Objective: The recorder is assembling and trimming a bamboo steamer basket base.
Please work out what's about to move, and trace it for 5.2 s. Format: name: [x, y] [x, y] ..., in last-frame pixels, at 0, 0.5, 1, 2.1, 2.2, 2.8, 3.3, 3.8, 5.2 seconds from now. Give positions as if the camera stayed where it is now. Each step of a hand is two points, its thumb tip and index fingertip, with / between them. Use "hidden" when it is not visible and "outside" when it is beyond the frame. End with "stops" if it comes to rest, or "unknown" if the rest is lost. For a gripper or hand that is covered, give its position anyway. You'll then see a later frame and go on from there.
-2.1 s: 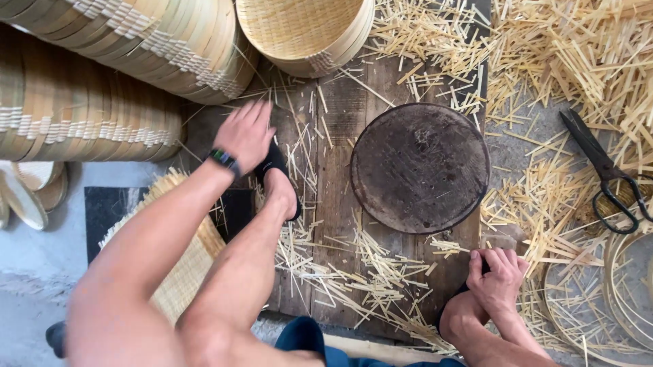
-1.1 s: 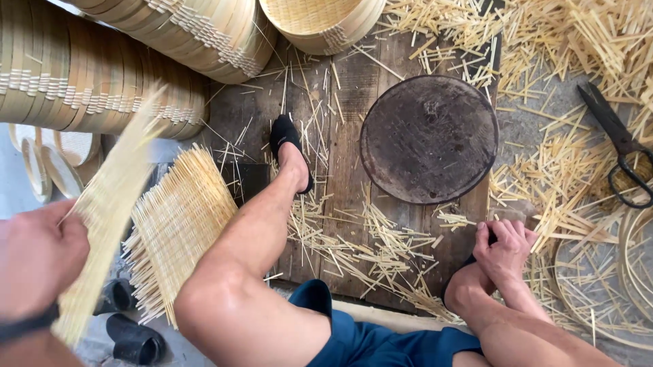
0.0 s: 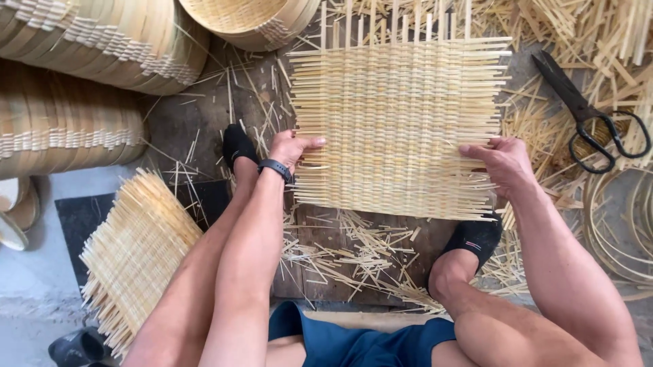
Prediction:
woven bamboo mat: [396, 124] [392, 118] [381, 116] [386, 156] stops
thin bamboo hoop: hidden hidden outside [561, 282] [555, 283] [461, 119] [444, 142] [397, 126] [402, 124]
left hand: [323, 141]/[316, 133] [326, 140]/[317, 130] [320, 135]/[283, 116] [410, 134]/[458, 199] [414, 149]/[424, 208] [298, 120]/[331, 115] [310, 113]/[319, 143] [300, 130]/[301, 118] [329, 141]/[325, 131]
right hand: [463, 149]/[465, 144] [651, 230]/outside outside [448, 186]/[517, 181] [442, 175]/[497, 180] [629, 72]/[601, 92] [601, 70]/[568, 113] [488, 123]/[488, 117] [474, 135]/[483, 129]

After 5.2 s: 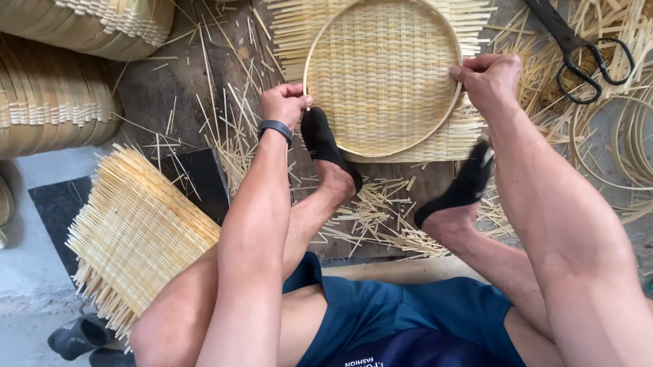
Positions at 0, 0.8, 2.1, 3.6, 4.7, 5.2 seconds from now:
woven bamboo mat: [383, 76] [383, 51] [372, 67] [369, 66] [378, 95] [375, 103]
thin bamboo hoop: [383, 73] [389, 68] [372, 80] [369, 66] [378, 92] [375, 101]
large black scissors: [571, 44] [571, 44] [571, 44] [571, 44] [571, 44] [539, 59]
left hand: [310, 99]/[304, 89] outside/[349, 6] outside/[344, 17] [258, 75]/[264, 85] [283, 77]/[301, 70] [403, 80]/[346, 67]
right hand: [456, 73]/[464, 66] [346, 150]/[350, 101] outside [631, 2]/[649, 21] [470, 73]/[449, 96] [536, 97]/[574, 79]

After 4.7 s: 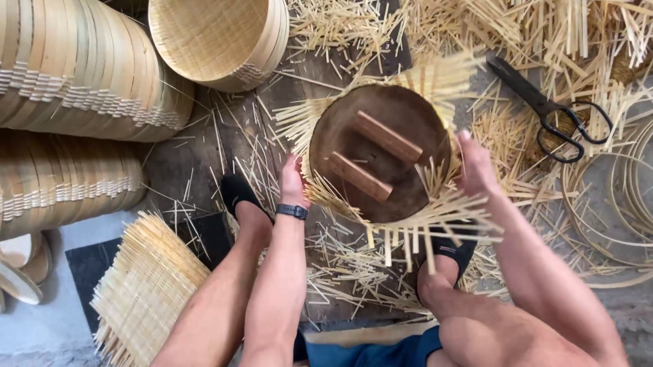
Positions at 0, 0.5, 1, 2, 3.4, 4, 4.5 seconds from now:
woven bamboo mat: [380, 158] [377, 165] [371, 165] [372, 160] [361, 179] [368, 173] [368, 175]
thin bamboo hoop: [380, 155] [377, 163] [371, 164] [372, 160] [362, 179] [370, 173] [369, 175]
round dark wooden mold: [380, 153] [377, 160] [371, 162] [372, 160] [362, 178] [370, 173] [369, 174]
large black scissors: [546, 108] [541, 112] [521, 142] [448, 141] [446, 139] [427, 133] [447, 154]
left hand: [290, 149]/[307, 141] [402, 145]/[347, 136] [394, 168]/[337, 136] [399, 172]/[359, 126] [391, 181]/[325, 155] [385, 200]/[346, 143] [394, 203]/[360, 142]
right hand: [465, 137]/[448, 155] [544, 147]/[582, 129] [489, 170]/[485, 184] [463, 169]/[486, 152] [454, 152]/[482, 133] [441, 140]/[463, 125] [457, 171]/[484, 160]

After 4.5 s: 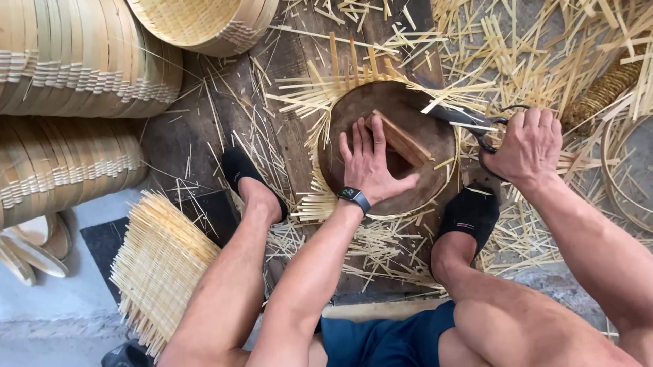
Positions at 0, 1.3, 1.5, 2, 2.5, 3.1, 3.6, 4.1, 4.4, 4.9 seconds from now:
large black scissors: [477, 122] [471, 94] [471, 93] [477, 98] [467, 95] [480, 102] [480, 97] [477, 94] [438, 90] [455, 95]
left hand: [414, 179]/[376, 114] [413, 178]/[384, 114] [403, 186]/[392, 120] [385, 186]/[408, 138] [375, 185]/[405, 155] [390, 204]/[396, 165] [414, 149]/[358, 118] [406, 171]/[373, 116] [404, 174]/[374, 116] [390, 191]/[402, 132]
right hand: [487, 140]/[520, 127] [509, 93]/[500, 78] [512, 100]/[525, 93] [492, 112]/[510, 101] [488, 99]/[506, 94] [495, 109]/[516, 109] [494, 110]/[521, 104] [499, 110]/[520, 101] [459, 110]/[482, 86] [469, 113]/[502, 80]

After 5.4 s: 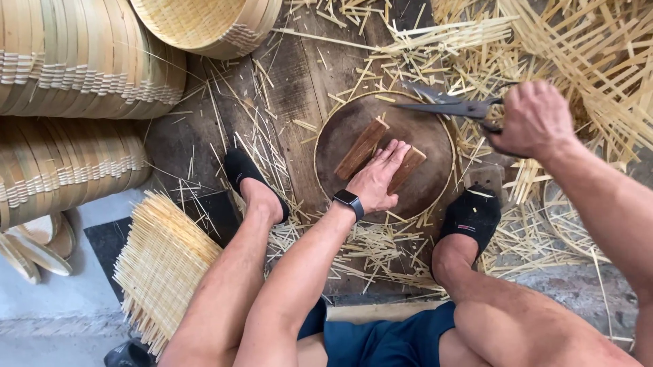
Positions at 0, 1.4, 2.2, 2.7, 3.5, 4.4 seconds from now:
woven bamboo mat: hidden hidden hidden hidden [378, 102] [383, 125]
thin bamboo hoop: [385, 156] [398, 168] [401, 167] [402, 149] [382, 105] [383, 125]
round dark wooden mold: [385, 156] [398, 168] [401, 167] [402, 149] [391, 113] [439, 170]
large black scissors: [474, 109] [587, 57] stops
left hand: [394, 196]/[406, 142] [386, 97]/[374, 102] [338, 185]/[337, 189] [347, 182]/[352, 183] [341, 182]/[331, 155] [337, 128]/[334, 102]
right hand: [488, 124]/[524, 106] [458, 161]/[471, 160] [457, 184]/[469, 186] [464, 168]/[464, 168] [428, 134]/[414, 132] [476, 185]/[456, 167]

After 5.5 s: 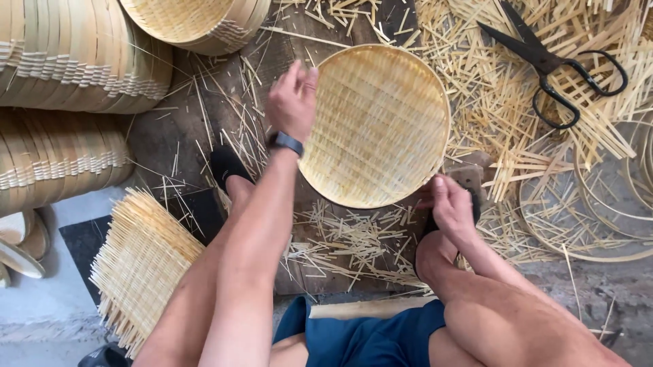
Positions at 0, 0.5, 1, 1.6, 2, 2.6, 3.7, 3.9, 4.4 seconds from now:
woven bamboo mat: [373, 125] [359, 82] outside [172, 7] stops
thin bamboo hoop: [373, 125] [359, 82] outside [172, 7] stops
woven bamboo mat: [143, 265] [143, 265] [143, 265] [143, 265] [133, 280] [23, 282] [338, 117] [342, 115] [349, 113]
left hand: [322, 76]/[308, 65] [358, 168]/[369, 152] [198, 26]/[212, 5] [200, 126]/[184, 97] [198, 247]/[168, 257] [38, 310]/[47, 292] [286, 138]/[284, 135] [286, 142]/[281, 132] [290, 137]/[247, 121]
right hand: [432, 179]/[418, 180] [444, 170]/[436, 169] [443, 169]/[436, 168] [437, 166]/[431, 166] [400, 181]/[395, 196] [422, 175]/[409, 182] [419, 114]/[427, 105] [565, 108]/[590, 109] outside

